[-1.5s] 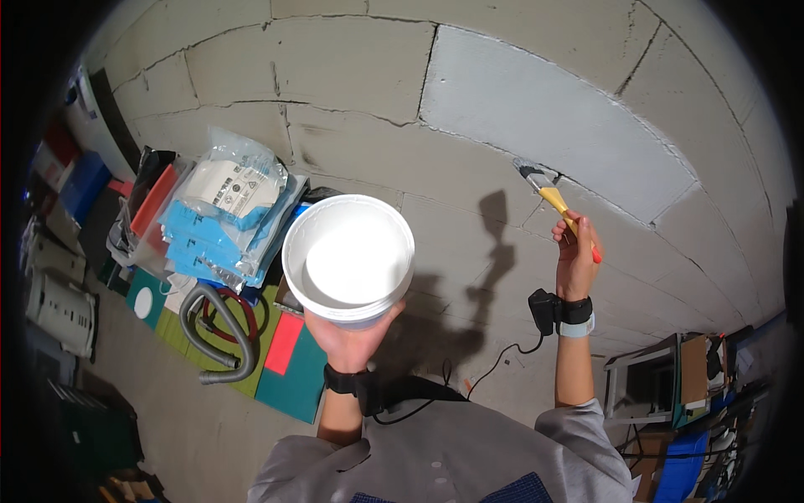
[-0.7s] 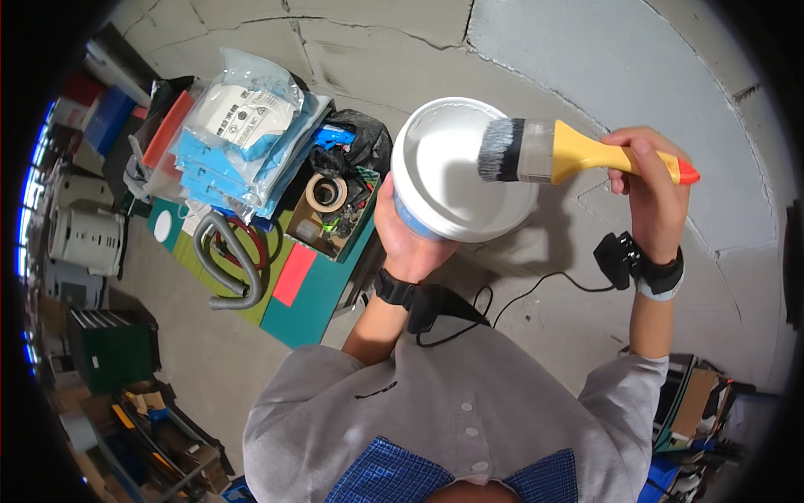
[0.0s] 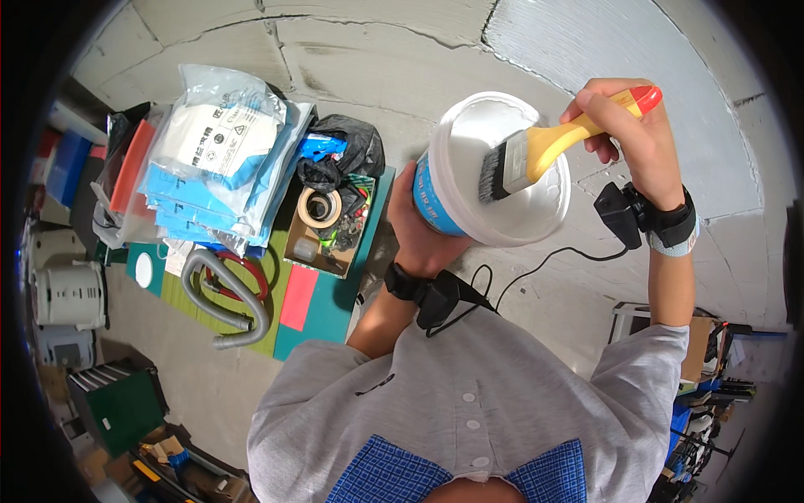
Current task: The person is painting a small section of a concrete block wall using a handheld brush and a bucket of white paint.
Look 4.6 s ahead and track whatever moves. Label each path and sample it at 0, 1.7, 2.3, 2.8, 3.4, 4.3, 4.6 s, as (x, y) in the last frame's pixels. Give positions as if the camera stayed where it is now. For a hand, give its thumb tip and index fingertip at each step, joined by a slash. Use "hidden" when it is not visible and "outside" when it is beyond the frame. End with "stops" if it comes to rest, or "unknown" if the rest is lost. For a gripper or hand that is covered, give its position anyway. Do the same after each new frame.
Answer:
white paint bucket: (492, 170) (463, 131) (425, 132) (406, 143) (395, 150) (386, 153) (386, 156)
yellow-handled paintbrush: (555, 142) (616, 44) (573, 61) (566, 61) (587, 22) (542, 80) (530, 89)
left hand: (406, 161)/(457, 137) (403, 123)/(447, 108) (362, 137)/(411, 113) (336, 156)/(391, 133) (328, 167)/(383, 140) (324, 174)/(371, 144) (333, 173)/(377, 149)
right hand: (581, 97)/(570, 124) (665, 87)/(650, 65) (606, 90)/(593, 72) (603, 87)/(590, 70) (617, 65)/(606, 42) (569, 105)/(558, 88) (553, 112)/(545, 97)

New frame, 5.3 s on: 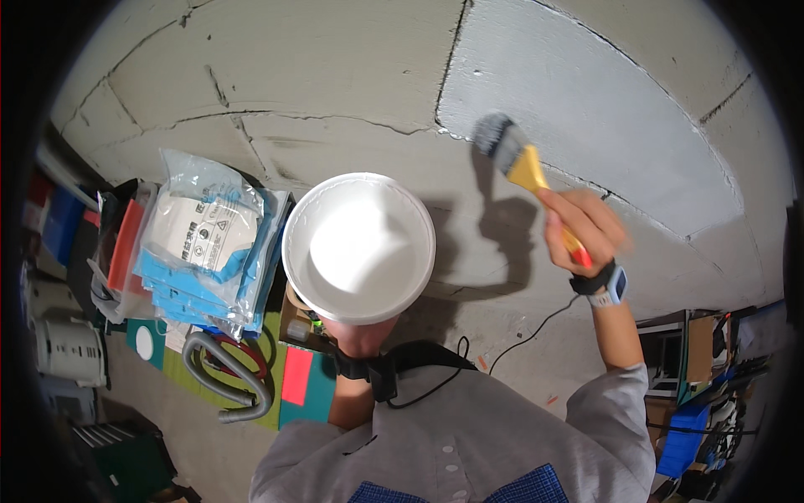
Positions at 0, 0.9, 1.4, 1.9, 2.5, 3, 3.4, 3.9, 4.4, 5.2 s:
white paint bucket: (359, 248) (359, 251) (355, 249) (352, 245) (344, 254) (325, 256) (330, 255) (330, 246) (333, 249) (353, 245)
yellow-handled paintbrush: (530, 174) (585, 182) (587, 181) (586, 190) (590, 205) (500, 136) (536, 69) (525, 77) (519, 95) (623, 115)
left hand: (332, 277)/(351, 245) (326, 279)/(361, 257) (332, 277)/(364, 245) (321, 264)/(371, 231) (316, 276)/(347, 245) (294, 286)/(330, 250) (293, 283)/(330, 252) (291, 272)/(336, 244) (284, 276)/(323, 239) (301, 268)/(346, 233)
right hand: (552, 204)/(544, 188) (596, 208)/(592, 192) (599, 213)/(596, 196) (593, 223)/(594, 206) (587, 235)/(590, 218) (519, 180)/(515, 152) (549, 112)/(560, 89) (536, 129)/(550, 106) (544, 140)/(546, 118) (643, 151)/(642, 135)

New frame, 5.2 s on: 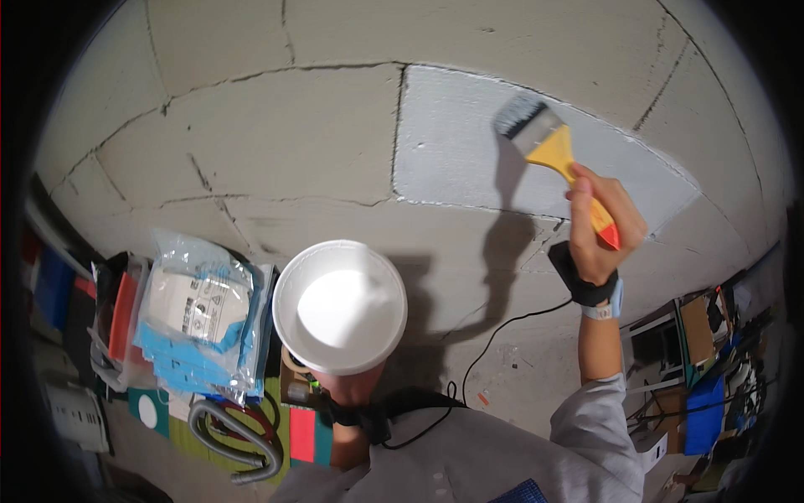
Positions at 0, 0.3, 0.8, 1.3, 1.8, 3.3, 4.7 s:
yellow-handled paintbrush: (555, 153) (485, 149) (458, 195) (436, 215) (466, 225) (539, 226) (599, 227)
right hand: (578, 181)/(575, 166) (509, 182)/(511, 162) (474, 227)/(472, 208) (461, 241)/(456, 226) (489, 251)/(482, 237) (552, 252)/(550, 240) (595, 249)/(595, 237)

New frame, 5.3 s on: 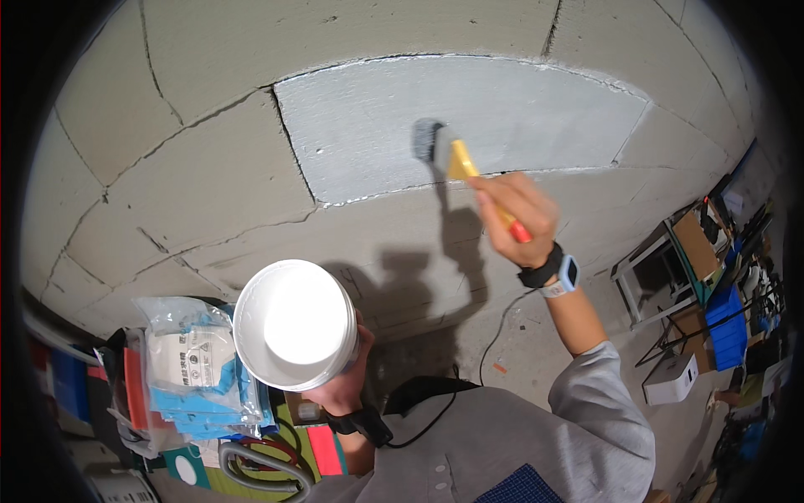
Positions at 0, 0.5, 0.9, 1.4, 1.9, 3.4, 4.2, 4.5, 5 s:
white paint bucket: (295, 324) (305, 323) (312, 321) (310, 321) (309, 326) (319, 323) (306, 313) (302, 311) (295, 323)
yellow-handled paintbrush: (465, 167) (543, 176) (461, 194) (545, 188) (425, 218) (414, 192) (497, 169) (377, 176) (548, 155)
left hand: (275, 351)/(316, 302) (286, 349)/(324, 303) (297, 343)/(337, 296) (294, 345)/(334, 295) (296, 348)/(324, 309) (297, 353)/(321, 329) (281, 345)/(316, 300) (281, 332)/(316, 292) (277, 349)/(309, 301)
right hand: (487, 190)/(477, 180) (551, 201)/(547, 189) (476, 226)/(469, 215) (549, 207)/(546, 197) (445, 236)/(437, 229) (439, 216)/(427, 204) (517, 194)/(508, 179) (409, 205)/(395, 191) (564, 180)/(556, 167)

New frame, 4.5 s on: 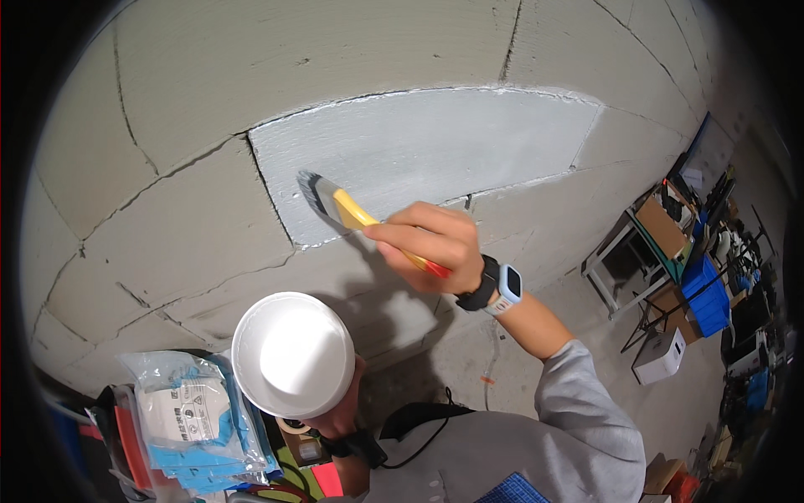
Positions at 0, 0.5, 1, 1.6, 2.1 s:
white paint bucket: (293, 355) (288, 368) (305, 363) (314, 360) (314, 351)
yellow-handled paintbrush: (356, 216) (511, 175) (418, 194) (337, 204) (490, 158)
left hand: (275, 378)/(303, 334) (275, 395)/(297, 344) (298, 401)/(308, 360) (289, 388)/(316, 349) (296, 382)/(313, 343)
right hand: (388, 240)/(375, 229) (529, 195)/(520, 184) (447, 210)/(436, 202) (375, 222)/(361, 212) (522, 178)/(512, 167)

